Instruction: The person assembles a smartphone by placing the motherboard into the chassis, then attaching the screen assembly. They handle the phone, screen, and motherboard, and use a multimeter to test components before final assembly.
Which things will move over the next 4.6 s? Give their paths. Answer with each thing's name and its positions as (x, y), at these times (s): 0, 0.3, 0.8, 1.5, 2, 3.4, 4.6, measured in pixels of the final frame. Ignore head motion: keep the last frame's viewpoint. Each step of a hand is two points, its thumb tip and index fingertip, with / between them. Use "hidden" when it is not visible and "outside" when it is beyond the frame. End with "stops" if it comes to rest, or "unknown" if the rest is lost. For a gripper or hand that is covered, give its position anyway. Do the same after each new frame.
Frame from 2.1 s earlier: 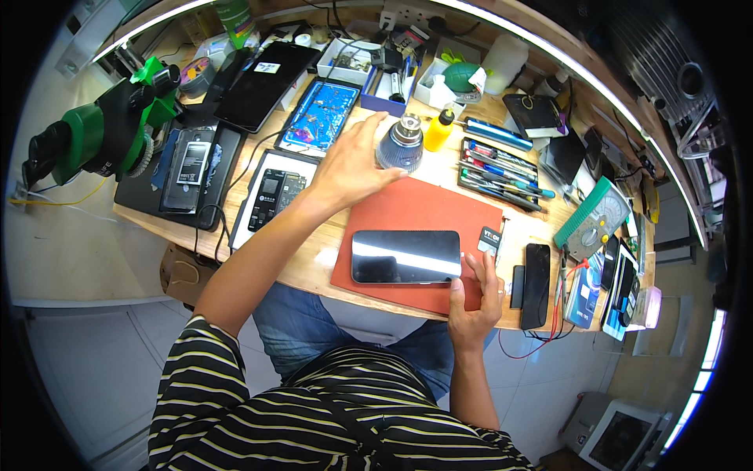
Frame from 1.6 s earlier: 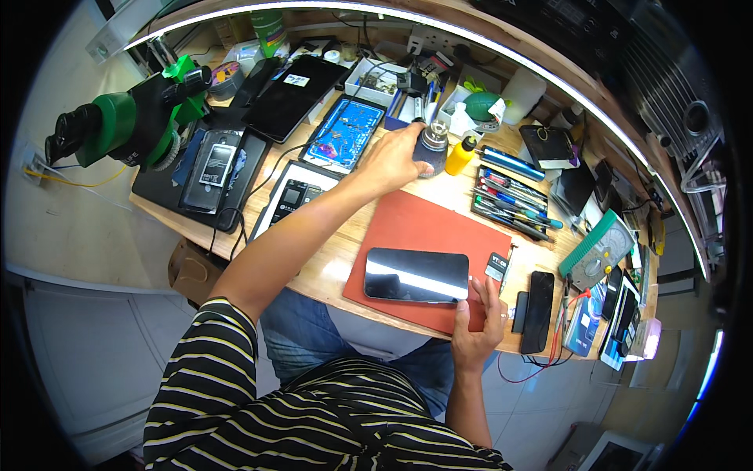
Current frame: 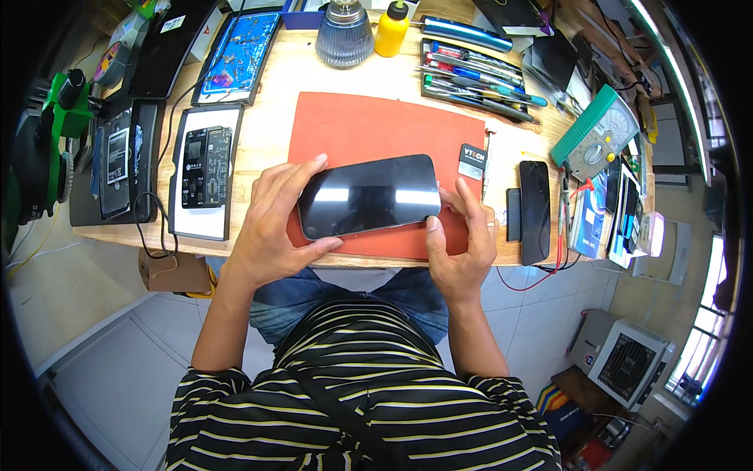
smartphone with black screen and white back: (369, 197) (369, 196) (369, 197) (369, 196) (369, 196) (371, 195) (376, 181)
left hand: (331, 242)/(322, 155) (331, 242)/(320, 154) (332, 240)/(319, 152) (332, 238)/(318, 150) (338, 237)/(319, 147) (345, 236)/(323, 146) (346, 220)/(339, 128)

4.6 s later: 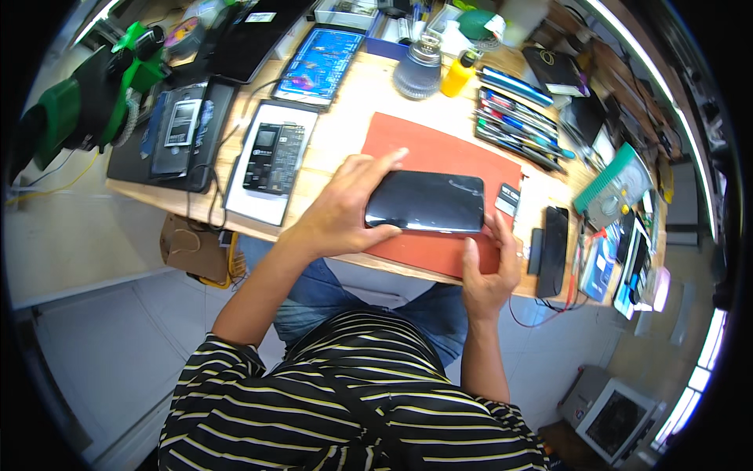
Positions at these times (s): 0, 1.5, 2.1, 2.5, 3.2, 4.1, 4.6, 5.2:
smartphone with black screen and white back: (425, 203) (424, 202) (425, 201) (431, 184) (435, 187) (438, 133) (452, 160) (428, 176)
left hand: (392, 232)/(404, 150) (388, 230)/(398, 152) (389, 230)/(400, 155) (392, 205)/(417, 132) (399, 224)/(425, 153) (387, 104)/(447, 123) (435, 190)/(443, 133) (406, 208)/(414, 143)
right hand: (469, 242)/(497, 212) (464, 241)/(494, 212) (459, 239)/(492, 205) (475, 231)/(485, 155) (475, 224)/(470, 155) (494, 168)/(511, 127) (496, 170)/(502, 126) (498, 153)/(501, 125)

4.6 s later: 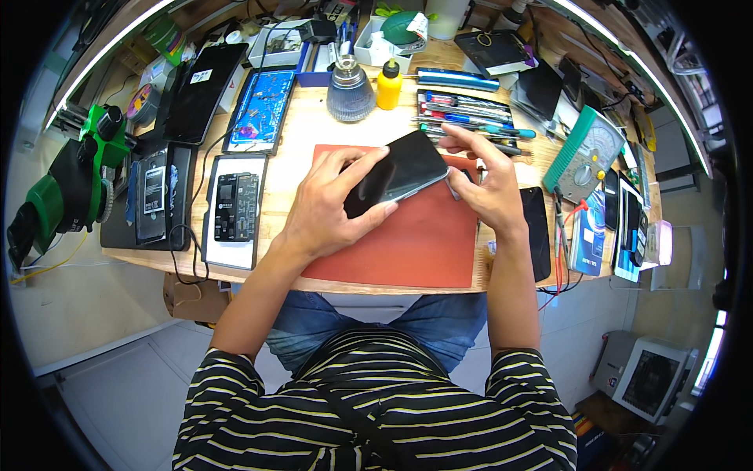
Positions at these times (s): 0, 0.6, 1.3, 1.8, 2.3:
smartphone with black screen and white back: (395, 174) (379, 194) (361, 198) stops
left hand: (388, 207)/(382, 150) (368, 229)/(358, 166) (264, 288)/(260, 265) (224, 352)/(223, 334) (258, 390)/(257, 377)
right hand: (448, 172)/(444, 125) (448, 154)/(446, 124) (360, 356)/(325, 350) (313, 411)/(289, 420) (288, 403)/(281, 406)

